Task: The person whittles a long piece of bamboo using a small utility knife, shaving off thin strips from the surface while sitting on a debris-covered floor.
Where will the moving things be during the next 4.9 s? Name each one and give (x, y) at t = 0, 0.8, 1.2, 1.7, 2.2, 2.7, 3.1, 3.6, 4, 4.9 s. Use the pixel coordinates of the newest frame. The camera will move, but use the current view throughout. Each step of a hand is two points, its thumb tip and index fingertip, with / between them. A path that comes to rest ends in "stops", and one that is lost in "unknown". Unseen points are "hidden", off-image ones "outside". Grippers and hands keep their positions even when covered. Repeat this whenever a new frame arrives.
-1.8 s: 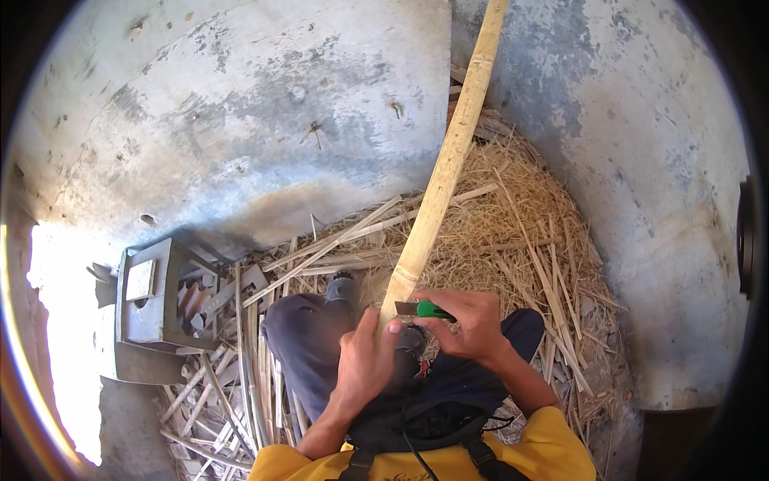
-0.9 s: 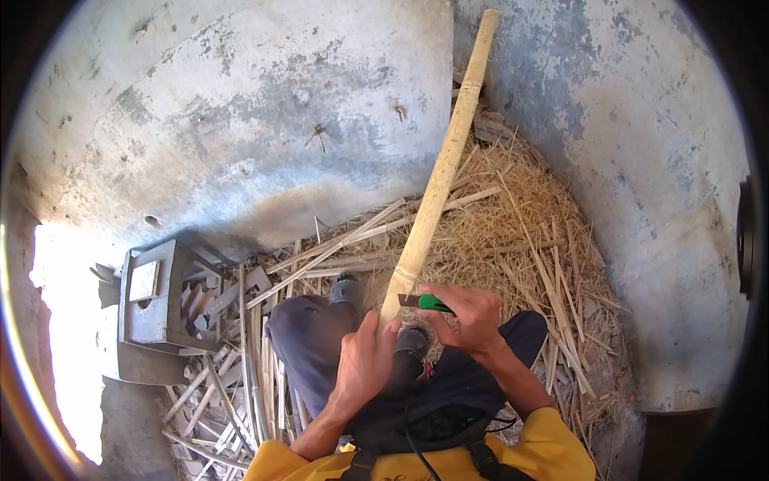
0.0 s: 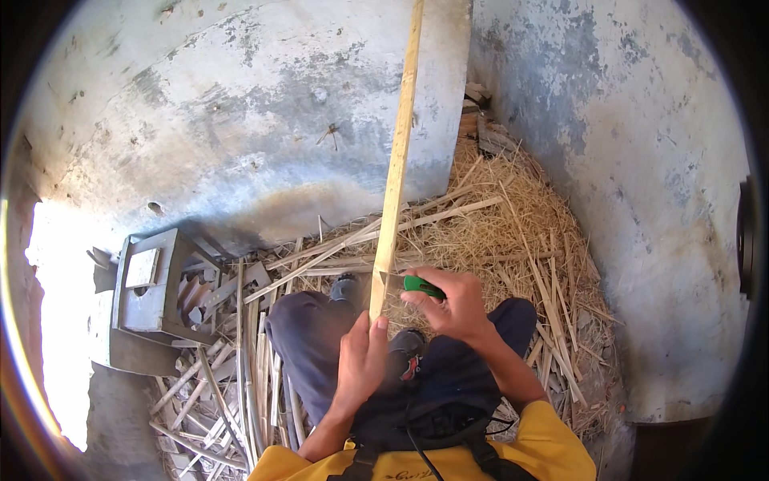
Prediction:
long bamboo slat: (399, 156) (447, 100) (436, 124) (426, 129) (432, 137) (430, 134) (517, 180) (446, 144) (467, 143) (452, 138)
green utility knife: (416, 284) (457, 199) (451, 214) (445, 213) (443, 215) (442, 214) (562, 154) (487, 215) stops
left hand: (384, 319)/(383, 330) (420, 231)/(425, 245) (425, 243)/(422, 261) (421, 247)/(418, 257) (413, 251)/(418, 262) (410, 255)/(412, 266) (438, 306)/(438, 299) (421, 279)/(416, 286) (422, 276)/(416, 280) (415, 248)/(403, 240)
right hand: (406, 294)/(410, 274) (447, 207)/(459, 197) (443, 216)/(451, 213) (434, 217)/(449, 219) (430, 221)/(446, 217) (429, 222)/(445, 214) (558, 158)/(550, 166) (458, 222)/(455, 209) (452, 221)/(452, 212) (463, 219)/(450, 218)

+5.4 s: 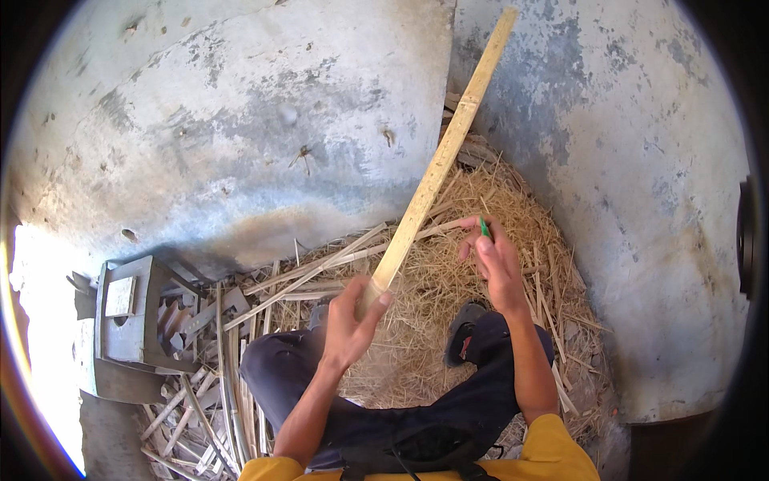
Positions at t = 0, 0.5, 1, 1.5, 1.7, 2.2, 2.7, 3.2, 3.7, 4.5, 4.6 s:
long bamboo slat: (447, 154) (445, 154) (458, 173) (465, 189) (463, 197) (452, 196) (439, 192) (450, 194) (468, 195) (425, 161) (419, 164)
green utility knife: (485, 228) (438, 264) (445, 253) (487, 218) (502, 198) (498, 183) (538, 200) (481, 225) (506, 212) (404, 296) (403, 296)
left hand: (388, 296)/(377, 286) (390, 302)/(386, 290) (398, 305)/(389, 297) (397, 313)/(388, 307) (396, 317)/(386, 312) (390, 315)/(379, 309) (375, 311)/(364, 306) (396, 318)/(389, 301) (405, 316)/(395, 303) (397, 314)/(391, 298) (395, 311)/(391, 298)
right hand: (469, 240)/(456, 228) (430, 276)/(430, 252) (437, 261)/(441, 240) (477, 219)/(482, 207) (490, 200)/(496, 188) (486, 184)/(493, 172) (533, 188)/(529, 191) (453, 222)/(450, 212) (466, 210)/(471, 199) (401, 307)/(405, 288) (399, 308)/(404, 289)

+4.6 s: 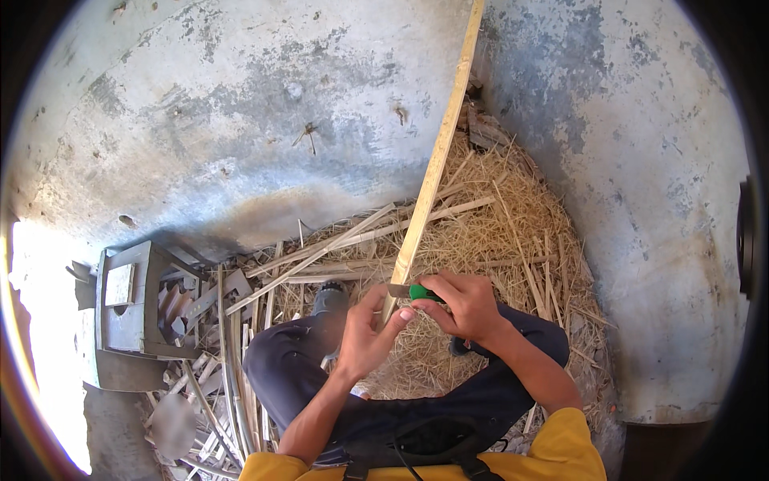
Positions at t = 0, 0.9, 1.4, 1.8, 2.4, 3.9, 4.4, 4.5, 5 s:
long bamboo slat: (442, 147) (436, 143) (449, 153) (459, 154) (419, 152) (408, 132) (377, 120) (372, 119) (386, 130)
green utility knife: (419, 292) (418, 287) (475, 209) (508, 223) (416, 293) (414, 266) (394, 260) (393, 259) (400, 266)
left hand: (411, 308)/(405, 292) (392, 297)/(394, 302) (398, 309)/(404, 306) (399, 310)/(403, 308) (391, 302)/(402, 300) (385, 296)/(391, 298) (373, 291)/(378, 297) (369, 290)/(375, 295) (375, 295)/(377, 301)
right hand: (416, 305)/(421, 284) (411, 300)/(423, 279) (474, 221)/(480, 212) (501, 227)/(496, 227) (410, 305)/(419, 286) (406, 275)/(419, 260) (390, 270)/(401, 254) (385, 269)/(396, 253) (390, 276)/(401, 259)

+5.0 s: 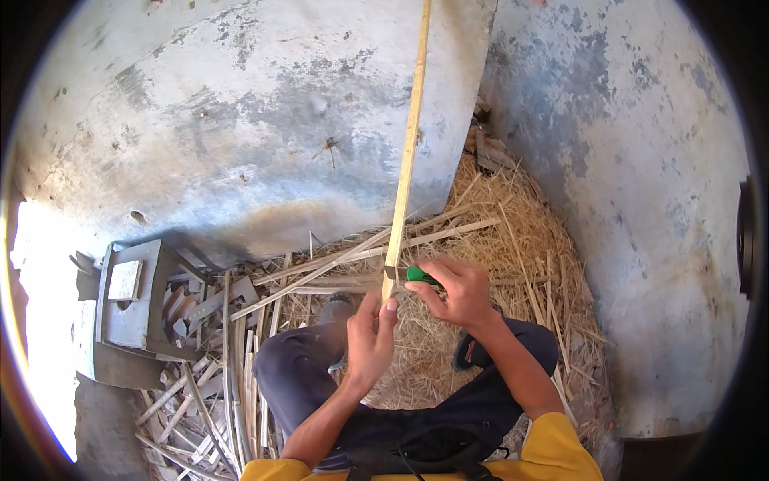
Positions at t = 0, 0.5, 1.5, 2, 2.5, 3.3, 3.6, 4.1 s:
long bamboo slat: (408, 149) (417, 157) (432, 161) (449, 164) (460, 169) (350, 152) (360, 145) (334, 162)
green utility knife: (417, 274) (456, 234) (442, 280) (464, 242) (510, 298) (432, 326) (401, 276) (369, 269)
left hand: (392, 301)/(393, 308) (410, 318)/(405, 326) (409, 313)/(413, 313) (413, 322)/(412, 326) (408, 324)/(407, 327) (342, 327)/(340, 326) (346, 324)/(341, 324) (357, 323)/(343, 311)
right hand: (408, 283)/(418, 268) (477, 224)/(479, 223) (433, 291)/(442, 275) (457, 245)/(459, 236) (519, 280)/(500, 279) (409, 326)/(404, 314) (354, 289)/(361, 262) (352, 287)/(354, 268)

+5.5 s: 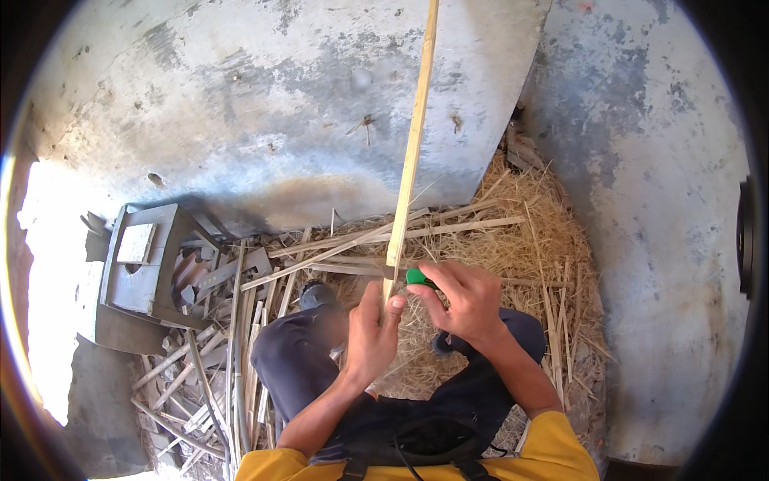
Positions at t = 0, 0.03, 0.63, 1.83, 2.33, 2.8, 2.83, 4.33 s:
long bamboo slat: (413, 142) (412, 142) (504, 149) (430, 139) (417, 136) (410, 130) (412, 124) (431, 137)
green utility knife: (416, 277) (415, 275) (548, 152) (429, 269) (419, 259) (418, 251) (420, 249) (514, 207)
left hand: (401, 293)/(395, 295) (400, 292)/(396, 295) (428, 319)/(415, 320) (400, 295)/(401, 309) (391, 289)/(393, 300) (393, 285)/(391, 296) (395, 283)/(392, 295) (407, 305)/(405, 317)
right hand: (412, 287)/(422, 268) (413, 285)/(422, 266) (544, 156)/(535, 163) (423, 279)/(431, 264) (412, 269)/(422, 254) (413, 260)/(424, 246) (414, 258)/(425, 245) (513, 214)/(502, 213)

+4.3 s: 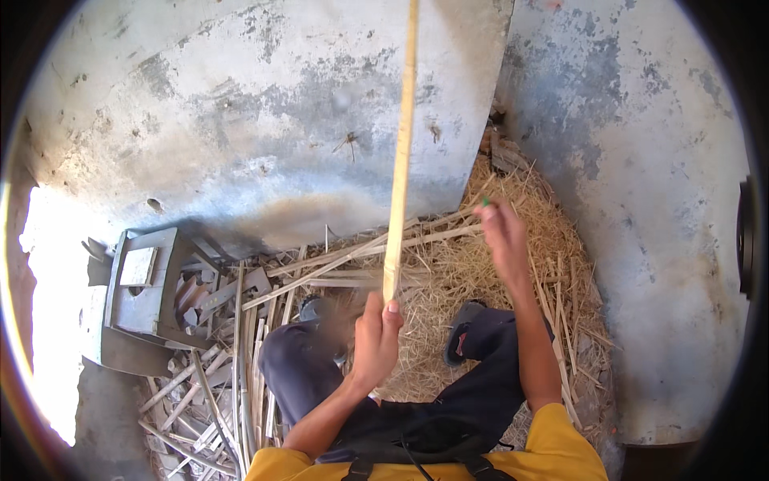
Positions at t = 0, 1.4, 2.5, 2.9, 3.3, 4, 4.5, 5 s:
long bamboo slat: (402, 149) (399, 156) (389, 155) (382, 156) (400, 157) (429, 154) (416, 154) (461, 150)
green utility knife: (485, 204) (414, 271) (407, 269) (403, 268) (416, 275) (430, 282) (439, 279) (471, 243)
left hand: (393, 304)/(394, 316) (391, 299)/(392, 313) (388, 300)/(385, 307) (386, 300)/(385, 304) (396, 303)/(394, 312) (404, 308)/(408, 315) (397, 300)/(397, 313) (412, 309)/(399, 303)
right hand: (484, 210)/(476, 212) (409, 282)/(417, 265) (404, 278)/(407, 259) (398, 277)/(401, 260) (409, 288)/(413, 268) (421, 294)/(421, 271) (429, 289)/(430, 276) (432, 247)/(430, 234)

